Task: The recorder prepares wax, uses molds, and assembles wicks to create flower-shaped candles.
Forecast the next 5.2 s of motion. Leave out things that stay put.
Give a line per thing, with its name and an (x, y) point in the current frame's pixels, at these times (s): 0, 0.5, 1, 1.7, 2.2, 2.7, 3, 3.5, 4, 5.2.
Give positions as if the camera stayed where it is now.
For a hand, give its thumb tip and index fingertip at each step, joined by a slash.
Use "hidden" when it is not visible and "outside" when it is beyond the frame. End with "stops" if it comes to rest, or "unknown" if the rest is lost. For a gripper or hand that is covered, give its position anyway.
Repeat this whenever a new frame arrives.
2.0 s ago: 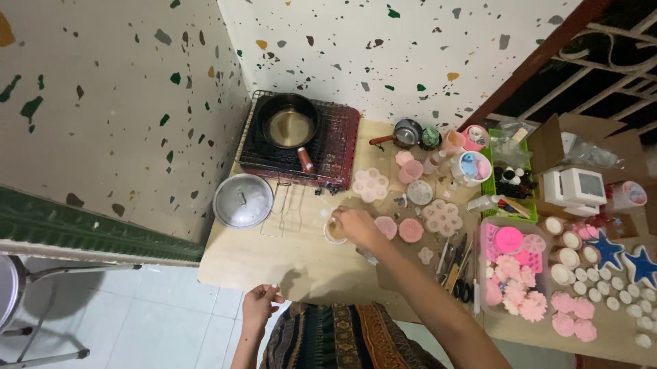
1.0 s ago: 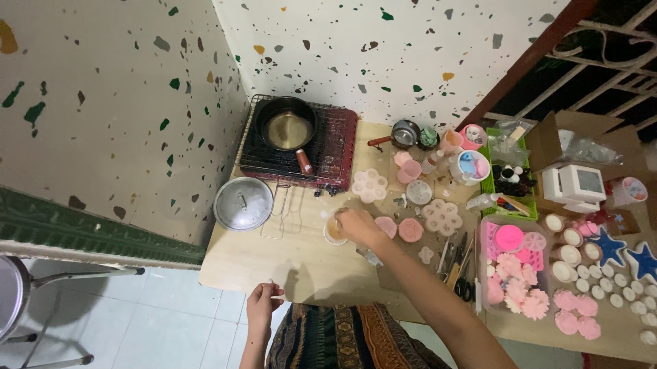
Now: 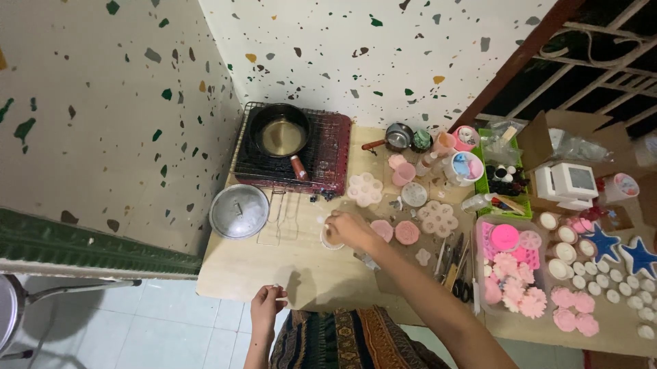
left hand: (275, 286)/(281, 289) (277, 285)/(282, 287) (276, 285)/(282, 287) (278, 284)/(284, 287) (294, 277)/(294, 276) (321, 245)/(322, 231) (324, 245)/(323, 232) (298, 251)/(295, 253) (273, 275)/(273, 275) (275, 278)/(268, 274)

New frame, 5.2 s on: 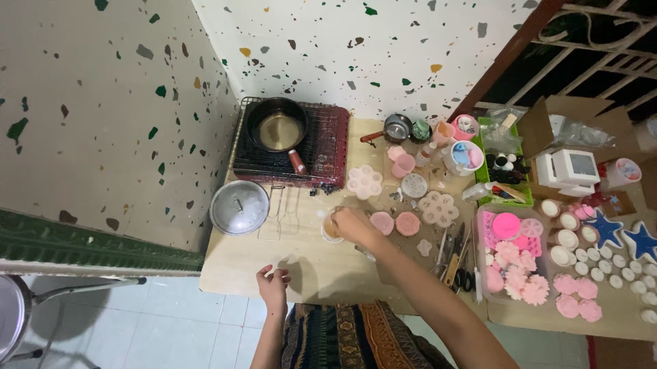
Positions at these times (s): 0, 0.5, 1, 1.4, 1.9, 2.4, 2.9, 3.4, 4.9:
thin stirring stick: (334, 222) (340, 226) (336, 225) (345, 227) (357, 229) (357, 229) hidden hidden hidden
left hand: (279, 270)/(271, 267) (280, 270)/(273, 266) (277, 268)/(270, 264) (279, 262)/(272, 258) (343, 242)/(337, 219) (510, 316)/(529, 334) outside (593, 301)/(586, 292) (656, 307)/(635, 301)
right hand: (337, 221)/(334, 220) (345, 217)/(346, 217) (342, 237)/(345, 237) (335, 233)/(336, 232) (389, 246)/(391, 233) (521, 350)/(525, 322) outside/(628, 349) outside outside

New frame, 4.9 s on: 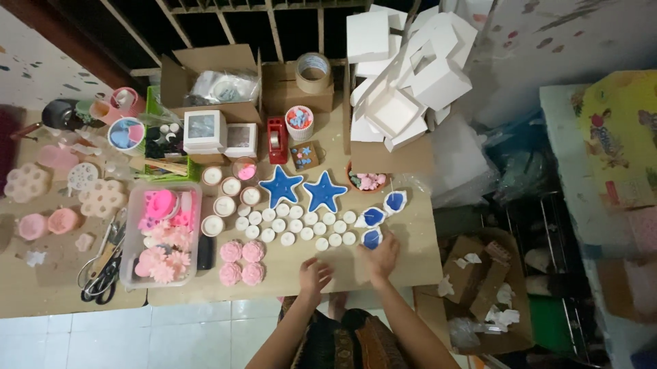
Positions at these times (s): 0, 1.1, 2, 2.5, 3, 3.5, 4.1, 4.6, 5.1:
white conch shell candle with blue wax: (371, 217) (371, 217) (370, 254) (389, 231) (444, 231) (551, 236) (598, 238) (611, 263) (629, 265)
white conch shell candle with blue wax: (372, 239) (418, 210) stops
left hand: (318, 263)/(314, 258) (277, 314)/(278, 309) (349, 232)/(373, 234) (368, 220)/(392, 213) (456, 232)/(474, 205) (602, 235)/(604, 226) (652, 242)/(628, 221) outside outside
right hand: (361, 244)/(390, 234) (379, 223)/(391, 202) (383, 305)/(363, 241) (415, 282)/(423, 267) (574, 280)/(576, 270) outside outside outside outside

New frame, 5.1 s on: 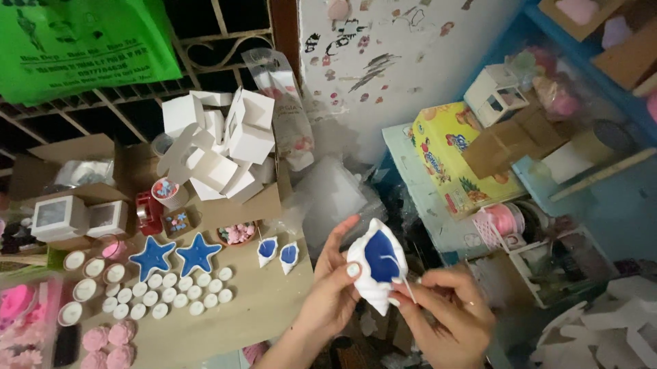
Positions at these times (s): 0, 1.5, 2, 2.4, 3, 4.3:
white conch shell candle with blue wax: (378, 262) (364, 251) (365, 250) (363, 263) (378, 274) (341, 254)
left hand: (359, 265)/(357, 219) (336, 247)/(359, 212) (340, 248)/(354, 208) (332, 265)/(351, 205) (361, 292)/(344, 205) (299, 250)/(328, 210)
right hand: (395, 295)/(404, 280) (382, 280)/(392, 272) (382, 278)/(388, 273) (418, 271)/(423, 252) (385, 315)/(395, 306) unknown

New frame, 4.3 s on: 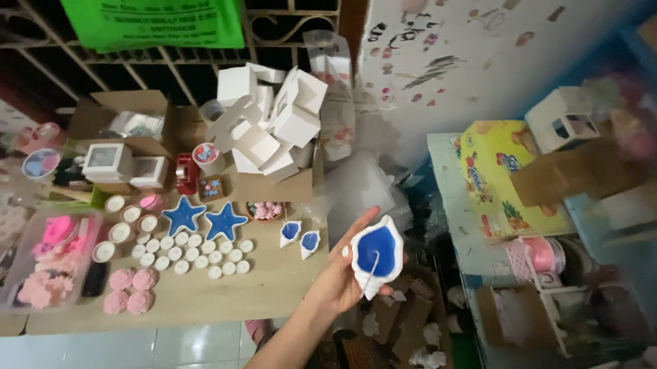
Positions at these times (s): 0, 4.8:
white conch shell candle with blue wax: (376, 255) (259, 241)
left hand: (345, 246)/(377, 209) outside/(158, 359)

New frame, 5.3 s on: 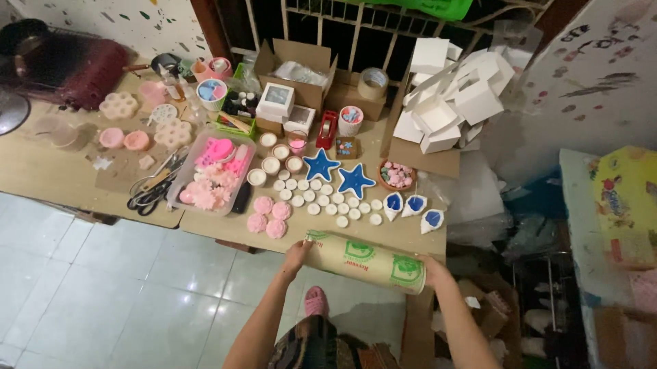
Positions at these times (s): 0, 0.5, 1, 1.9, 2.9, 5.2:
roll of plastic wrap with green print: (364, 262) (359, 250) (358, 255) (358, 248) (361, 244) (291, 191)
left hand: (309, 240)/(312, 244) (309, 248)/(310, 242) (307, 264)/(304, 258) (308, 256)/(303, 242) (315, 241)/(302, 248) (380, 162)/(374, 154)
right hand: (417, 255)/(410, 257) (414, 253)/(408, 252) (410, 260)/(405, 248) (406, 239)/(408, 238) (416, 219)/(416, 217) (247, 157)/(244, 157)

